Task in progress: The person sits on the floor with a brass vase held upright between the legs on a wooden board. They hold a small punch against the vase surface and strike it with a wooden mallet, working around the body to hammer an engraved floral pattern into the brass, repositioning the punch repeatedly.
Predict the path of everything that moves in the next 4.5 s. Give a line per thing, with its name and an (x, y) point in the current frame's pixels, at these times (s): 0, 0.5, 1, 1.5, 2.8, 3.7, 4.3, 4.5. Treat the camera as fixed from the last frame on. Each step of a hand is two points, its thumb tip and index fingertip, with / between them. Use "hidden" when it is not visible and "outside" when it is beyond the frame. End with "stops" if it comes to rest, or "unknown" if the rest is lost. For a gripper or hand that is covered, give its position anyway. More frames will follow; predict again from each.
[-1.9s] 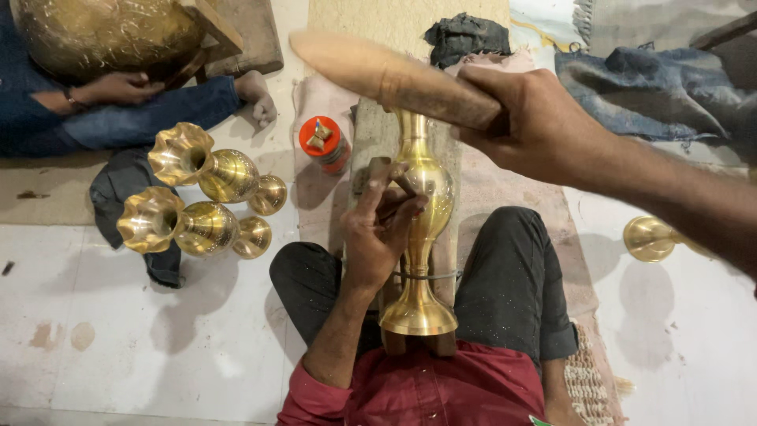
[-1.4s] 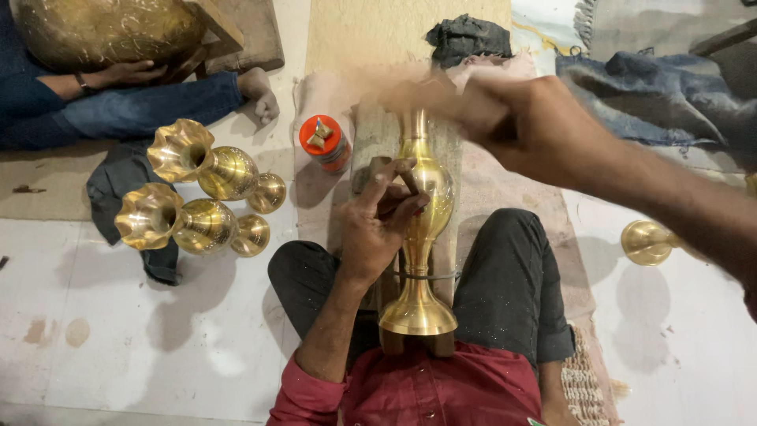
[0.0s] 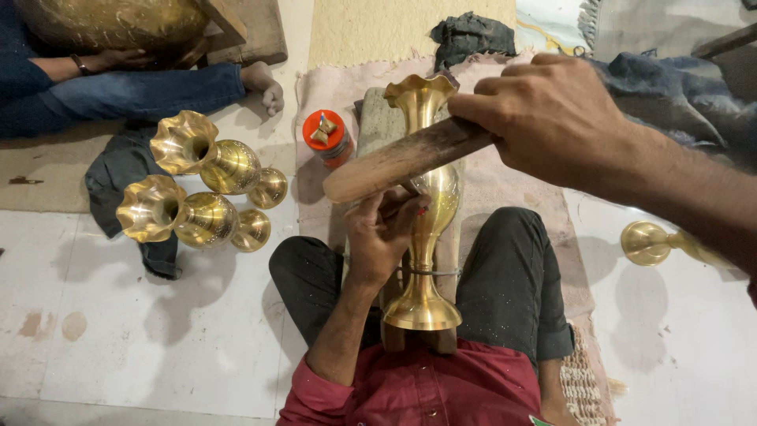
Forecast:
flat wooden mallet: (440, 144) (437, 144) (445, 151) (472, 131) (428, 127) (413, 130) (432, 180) (427, 140)
small metal punch: (410, 189) (411, 189) (415, 193) (415, 192) (404, 208) stops
left hand: (423, 203)/(411, 176) (423, 204)/(411, 170) (422, 208)/(412, 172) (424, 211)/(413, 168) (420, 216)/(400, 195) (421, 217)/(406, 199) (420, 219)/(410, 199) (424, 216)/(419, 206)
right hand: (470, 124)/(464, 115) (487, 124)/(472, 118) (497, 133)/(484, 123) (515, 150)/(510, 131) (491, 141)/(488, 125) (486, 155)/(467, 118) (489, 154)/(469, 137) (491, 156)/(472, 142)

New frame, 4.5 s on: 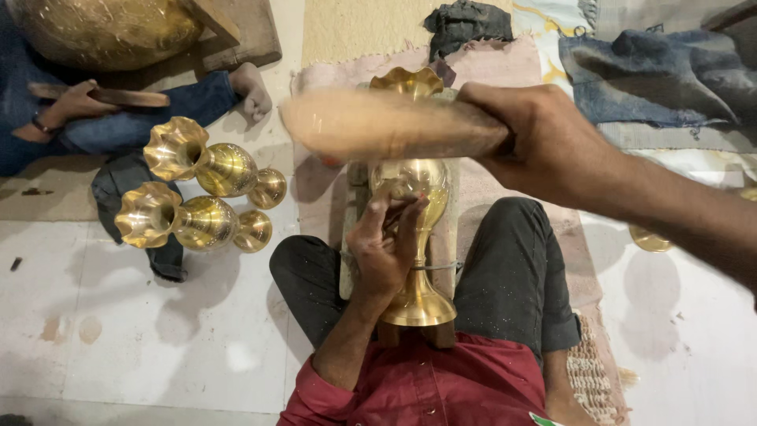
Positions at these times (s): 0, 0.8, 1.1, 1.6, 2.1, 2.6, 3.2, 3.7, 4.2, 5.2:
flat wooden mallet: (416, 125) (439, 169) (485, 143) (488, 172) (474, 126) (404, 122) (401, 117) (388, 125) (384, 102) (416, 78)
small metal punch: (403, 199) (358, 183) (339, 177) (388, 167) (388, 179) (387, 175) (387, 177) (390, 176) (392, 175) (399, 174)
left hand: (419, 204)/(413, 194) (421, 206)/(408, 179) (357, 183)/(332, 159) (404, 176)/(389, 150) (402, 183)/(379, 165) (402, 181)/(370, 159) (404, 184)/(377, 162) (408, 184)/(386, 161) (408, 186)/(386, 159) (414, 190)/(398, 156)
right hand: (484, 138)/(463, 124) (496, 146)/(482, 134) (516, 174)/(526, 157) (516, 197)/(533, 178) (520, 111)/(516, 100) (437, 92)/(406, 76) (447, 94)/(419, 76) (459, 106)/(429, 78) (455, 110)/(438, 85) (468, 117)/(455, 100)

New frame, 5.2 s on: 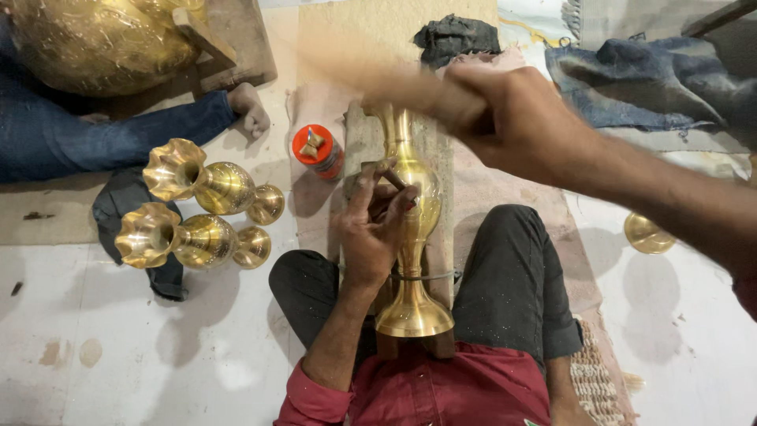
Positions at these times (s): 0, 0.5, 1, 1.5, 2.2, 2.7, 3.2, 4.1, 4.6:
flat wooden mallet: (408, 88) (479, 157) (489, 174) (498, 180) (454, 115) (389, 119) (389, 119) (437, 104) (490, 160)
small metal punch: (396, 181) (341, 151) (395, 155) (422, 155) (371, 182) (373, 184) (375, 181) (352, 174) (398, 151)
left hand: (412, 196)/(394, 164) (359, 161)/(338, 127) (400, 174)/(403, 147) (423, 178)/(431, 132) (390, 186)/(365, 168) (389, 185)/(359, 163) (390, 186)/(359, 163) (374, 180)/(355, 157) (403, 166)/(401, 122)
right hand: (460, 122)/(447, 107) (498, 195)/(510, 179) (510, 202)/(520, 185) (517, 202)/(530, 184) (496, 104)/(495, 97) (424, 87)/(404, 79) (429, 86)/(409, 75) (485, 109)/(492, 96) (508, 208)/(498, 147)

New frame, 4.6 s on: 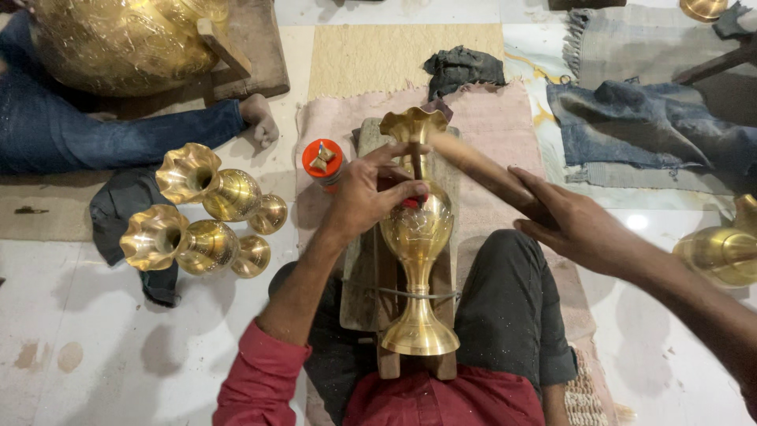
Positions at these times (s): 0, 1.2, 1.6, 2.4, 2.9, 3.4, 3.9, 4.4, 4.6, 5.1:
flat wooden mallet: (503, 183) (514, 202) (560, 139) (539, 164) (571, 147) (519, 195) (512, 178) (518, 114) (522, 109) (534, 128)
small metal punch: (418, 169) (435, 181) (435, 178) (438, 176) (439, 174) (399, 152) (406, 175) (412, 174) (414, 172) (421, 172)
left hand: (422, 184)/(422, 142) (431, 205)/(442, 159) (433, 201)/(442, 155) (432, 200)/(449, 156) (432, 195)/(450, 157) (405, 174)/(403, 126) (415, 197)/(410, 152) (415, 193)/(417, 153) (418, 193)/(422, 152) (421, 196)/(428, 152)
right hand: (518, 230)/(510, 172) (540, 240)/(534, 189) (566, 211)/(570, 141) (584, 203)/(573, 148) (578, 200)/(577, 144) (555, 240)/(535, 189) (562, 193)/(522, 166) (556, 171)/(533, 117) (560, 171)/(538, 109) (573, 168)/(539, 124)

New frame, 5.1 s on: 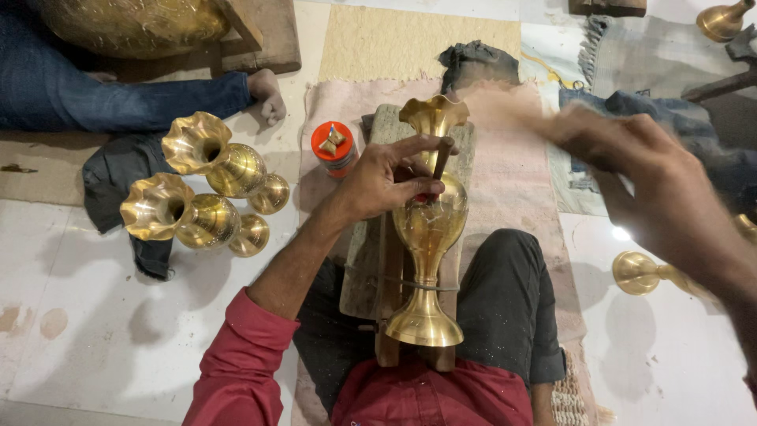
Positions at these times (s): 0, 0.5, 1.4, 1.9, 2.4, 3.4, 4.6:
flat wooden mallet: (562, 130) (554, 139) (514, 157) (504, 82) (498, 91) (487, 103) (499, 120)
small metal punch: (440, 164) (444, 165) (406, 165) (409, 162) (413, 163) (416, 162) (391, 183)
left hand: (438, 189)/(450, 145) (440, 189)/(454, 146) (419, 184)/(408, 141) (420, 181)/(406, 138) (423, 184)/(411, 138) (424, 184)/(421, 135) (410, 187)/(379, 166)
right hand: (596, 174)/(568, 126) (598, 175)/(579, 133) (576, 163)/(521, 141) (540, 94)/(489, 58) (545, 98)/(491, 63) (545, 104)/(510, 75) (538, 116)/(470, 105)

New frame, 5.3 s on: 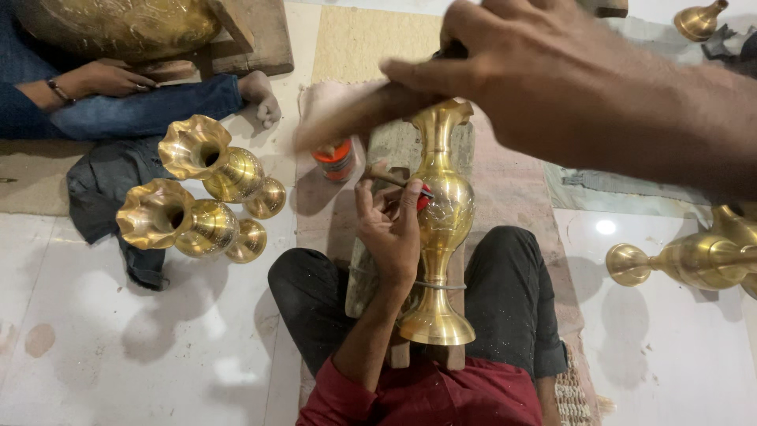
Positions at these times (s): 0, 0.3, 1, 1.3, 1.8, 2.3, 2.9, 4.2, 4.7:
flat wooden mallet: (414, 95) (431, 94) (456, 96) (443, 84) (526, 172) (551, 178) (596, 151) (524, 207) (531, 195)
small metal punch: (397, 181) (398, 181) (399, 180) (401, 179) (433, 158) (467, 156) (468, 159) (424, 120) (448, 140)
left hand: (414, 186)/(384, 166) (415, 186)/(387, 168) (418, 185)/(389, 161) (417, 187)/(392, 158) (440, 172)/(442, 136) (457, 185)/(477, 135) (457, 187)/(476, 136) (430, 142)/(435, 100) (447, 168)/(458, 122)
right hand: (475, 75)/(406, 65) (488, 83)/(425, 65) (507, 80)/(444, 61) (507, 91)/(454, 53) (561, 204)/(532, 158) (576, 226)/(569, 172) (595, 194)/(597, 164) (549, 244)/(538, 203) (559, 231)/(548, 184)

